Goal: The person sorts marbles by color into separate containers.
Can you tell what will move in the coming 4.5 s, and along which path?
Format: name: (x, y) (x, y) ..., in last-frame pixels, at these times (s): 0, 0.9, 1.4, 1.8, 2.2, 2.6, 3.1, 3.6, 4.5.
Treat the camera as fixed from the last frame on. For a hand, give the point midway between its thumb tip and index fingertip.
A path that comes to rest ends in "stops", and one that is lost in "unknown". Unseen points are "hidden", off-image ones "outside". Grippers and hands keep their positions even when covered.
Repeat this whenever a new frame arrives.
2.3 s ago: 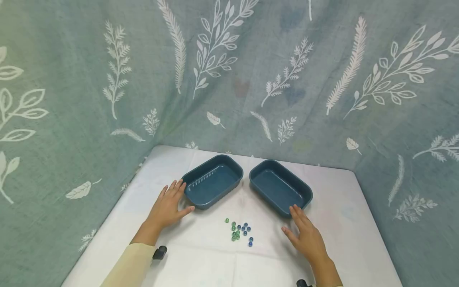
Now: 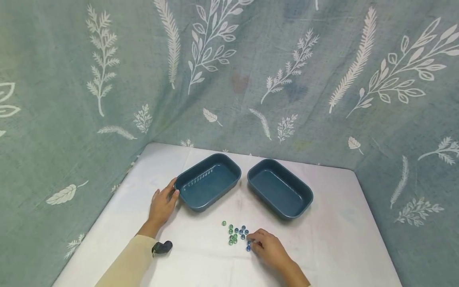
blue glass marble: (250, 242) (253, 236) (261, 225) (269, 211) (275, 192) (275, 182) (276, 177) (277, 183) (276, 186)
right hand: (240, 240) (244, 235) (253, 222) (261, 207) (267, 188) (268, 177) (268, 173) (268, 180) (266, 183)

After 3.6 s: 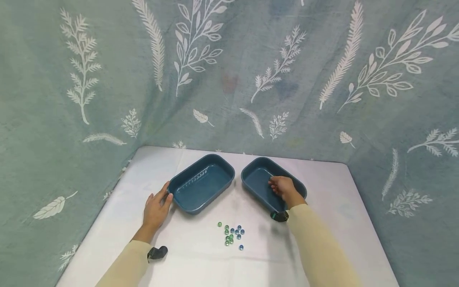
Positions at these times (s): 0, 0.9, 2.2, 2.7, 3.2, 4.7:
blue glass marble: (270, 183) (269, 186) (254, 183) stops
right hand: (261, 179) (260, 182) (256, 186) (244, 207) (237, 222) (233, 232)

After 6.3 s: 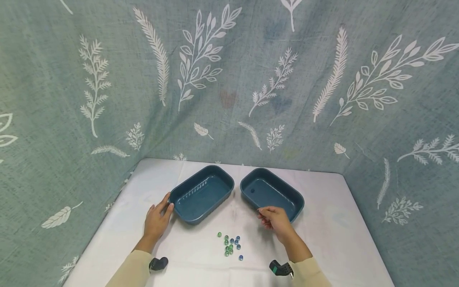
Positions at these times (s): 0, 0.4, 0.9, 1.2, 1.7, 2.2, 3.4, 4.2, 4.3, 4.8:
blue glass marble: (260, 215) (265, 209) (269, 199) (270, 195) (271, 194) (271, 195) (271, 198) (253, 193) stops
right hand: (250, 210) (256, 203) (261, 195) (261, 191) (262, 190) (263, 191) (264, 195) (264, 193) (265, 194) (266, 199)

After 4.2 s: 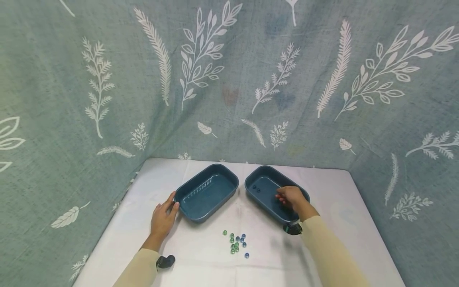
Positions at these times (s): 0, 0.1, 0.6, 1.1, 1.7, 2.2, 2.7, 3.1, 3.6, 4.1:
right hand: (269, 191) (269, 191) (270, 196) (261, 216) (251, 237) (243, 246) (237, 250) (233, 254) (229, 255) (238, 247)

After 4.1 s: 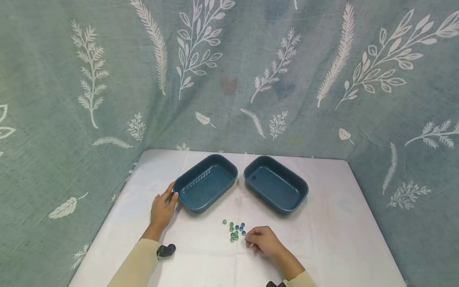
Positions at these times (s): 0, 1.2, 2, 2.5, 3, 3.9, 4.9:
blue glass marble: (247, 240) (266, 223) (285, 204) (284, 191) (281, 184) (279, 184) (277, 188)
right hand: (237, 237) (256, 220) (276, 201) (275, 187) (273, 179) (270, 180) (269, 184)

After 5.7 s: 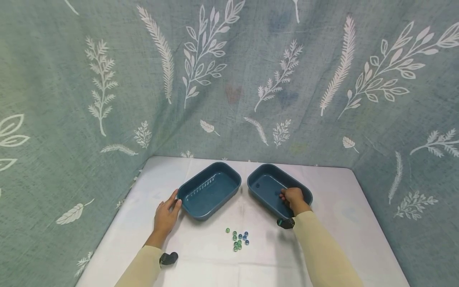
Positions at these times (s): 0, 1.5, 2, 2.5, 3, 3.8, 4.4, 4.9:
blue glass marble: (281, 195) (263, 192) (263, 192) (263, 192) (263, 192) (263, 192) (263, 192) hidden
right hand: (273, 191) (262, 219) (249, 231) (241, 237) (239, 237) (238, 241) (240, 240) (244, 233)

